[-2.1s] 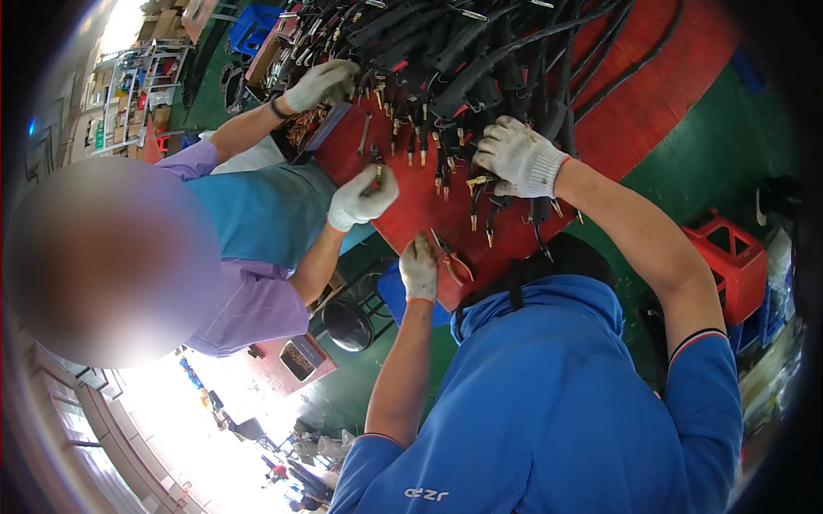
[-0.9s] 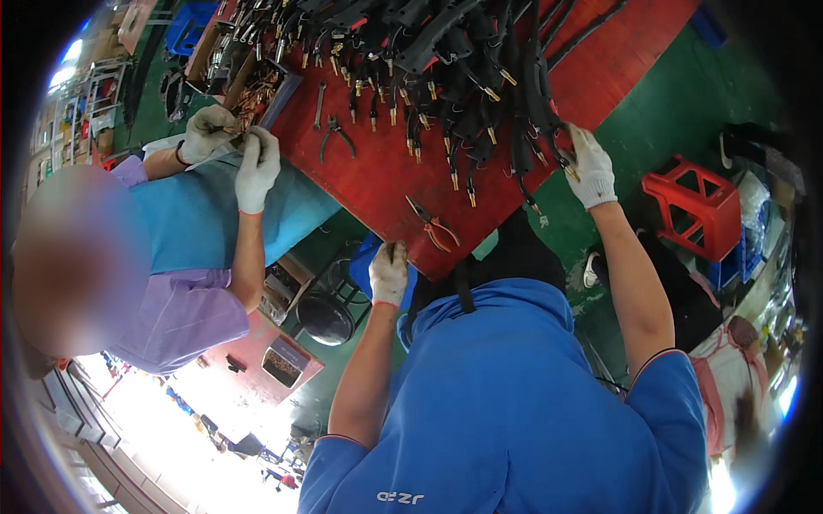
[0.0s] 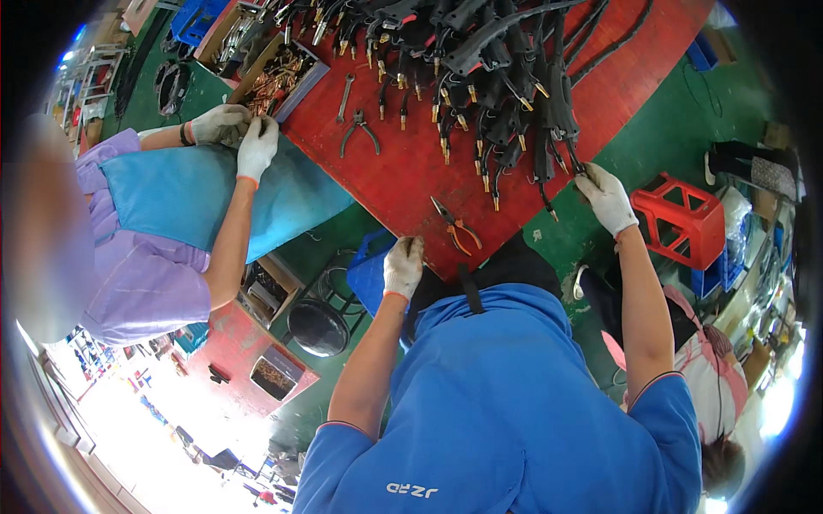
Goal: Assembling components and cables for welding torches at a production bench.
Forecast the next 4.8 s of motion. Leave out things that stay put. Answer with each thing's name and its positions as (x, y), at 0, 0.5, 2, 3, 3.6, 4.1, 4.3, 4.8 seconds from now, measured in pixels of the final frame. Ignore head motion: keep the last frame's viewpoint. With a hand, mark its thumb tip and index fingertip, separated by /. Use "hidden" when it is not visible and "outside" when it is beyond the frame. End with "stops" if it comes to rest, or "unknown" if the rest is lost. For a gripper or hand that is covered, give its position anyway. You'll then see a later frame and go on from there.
blue plastic stool: (369, 272) (369, 272) (369, 272) (369, 272) (380, 290) (384, 289) (384, 285) (393, 266)
left hand: (417, 239)/(415, 244) (422, 218)/(419, 219) (464, 163)/(469, 171) (433, 194)/(430, 202) (391, 307)/(388, 311) (399, 308)/(395, 311) (391, 304)/(388, 306) (386, 254)/(383, 254)
right hand: (576, 179)/(575, 172) (557, 183)/(565, 190) (531, 232)/(533, 239) (529, 226)/(529, 230) (531, 205)/(525, 209) (519, 217)/(519, 216) (522, 218)/(523, 217) (535, 220)/(532, 222)

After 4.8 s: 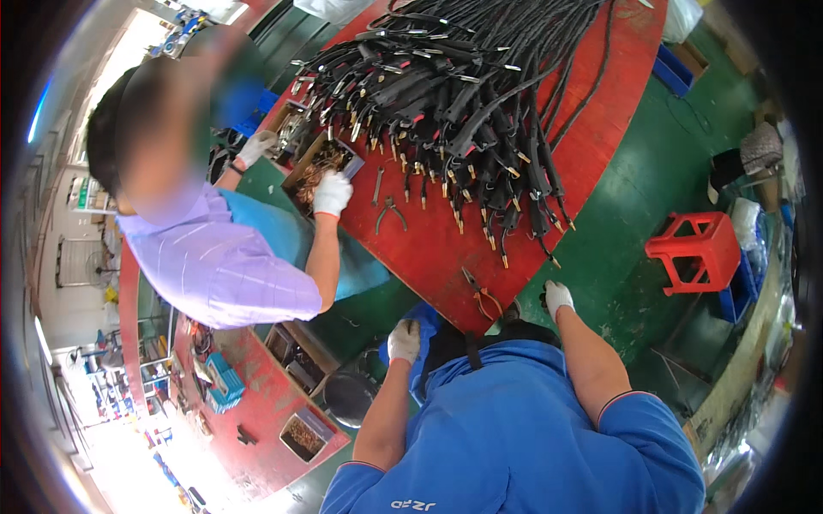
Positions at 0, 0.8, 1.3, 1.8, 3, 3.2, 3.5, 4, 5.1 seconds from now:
blue plastic stool: (419, 332) (409, 349) (428, 370) (453, 383) (427, 386) (422, 392) (405, 428) stops
left hand: (413, 322)/(411, 324) (413, 350)/(414, 357) (430, 397)/(426, 402) (442, 372)/(440, 373) (441, 417)/(437, 423) (439, 414)/(435, 419) (441, 386)/(436, 386) (441, 424)/(438, 428) (331, 341)/(371, 331)
right hand: (544, 281)/(543, 285) (545, 300)/(545, 301) (565, 329)/(564, 331) (571, 333)/(572, 335) (549, 324)/(550, 322) (546, 321)/(548, 318) (552, 313)/(555, 309) (539, 299)/(540, 292) (535, 344)/(533, 344)

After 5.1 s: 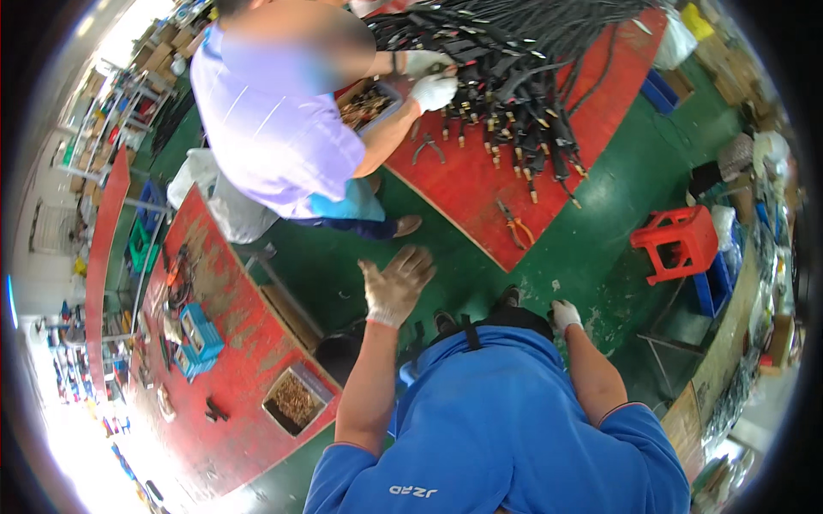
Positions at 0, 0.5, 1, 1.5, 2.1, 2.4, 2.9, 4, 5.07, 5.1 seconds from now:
orange-handled needle-nose pliers: (513, 224) (513, 224) (513, 224) (513, 224) (513, 224) (513, 224) (522, 217) (345, 304) (250, 357) (250, 357)
small box of brass parts: (296, 400) (296, 400) (296, 400) (296, 400) (296, 400) (296, 400) (296, 400) (310, 406) (280, 397) (275, 397)
left hand: (361, 259)/(410, 249) (357, 260)/(418, 224) (380, 255)/(445, 228) (457, 270)/(474, 275) (406, 327)/(404, 334) (398, 343)/(397, 345) (400, 356)/(400, 359) (340, 407)/(348, 416) (299, 400)/(301, 417) (292, 394)/(291, 411)
right hand: (552, 299)/(548, 301) (540, 284)/(545, 268) (565, 214)/(523, 208) (502, 255)/(501, 249) (572, 331)/(576, 329) (535, 264)/(548, 255) (523, 226)/(534, 206) (363, 301)/(352, 296) (257, 320)/(254, 313) (254, 310)/(254, 305)

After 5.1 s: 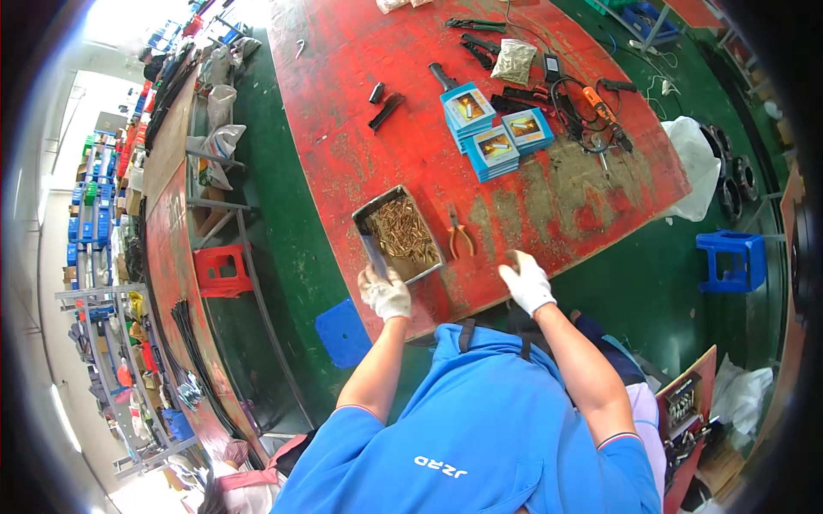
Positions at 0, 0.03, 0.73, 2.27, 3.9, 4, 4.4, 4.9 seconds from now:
small box of brass parts: (399, 235) (400, 232) (361, 227) (361, 227) hidden hidden hidden hidden
left hand: (391, 269)/(370, 262) (399, 266)/(378, 256) (552, 245)/(549, 209) (713, 211)/(710, 213) (744, 358)/(745, 355) (737, 376)/(736, 372) (725, 406)/(726, 398) (690, 472)/(689, 467)
right hand: (501, 270)/(510, 253) (513, 269)/(520, 255) (645, 274)/(640, 270) (713, 361)/(707, 359) (689, 476)/(685, 473) (682, 478)/(677, 477) (661, 467)/(652, 466) (662, 458)/(656, 456)

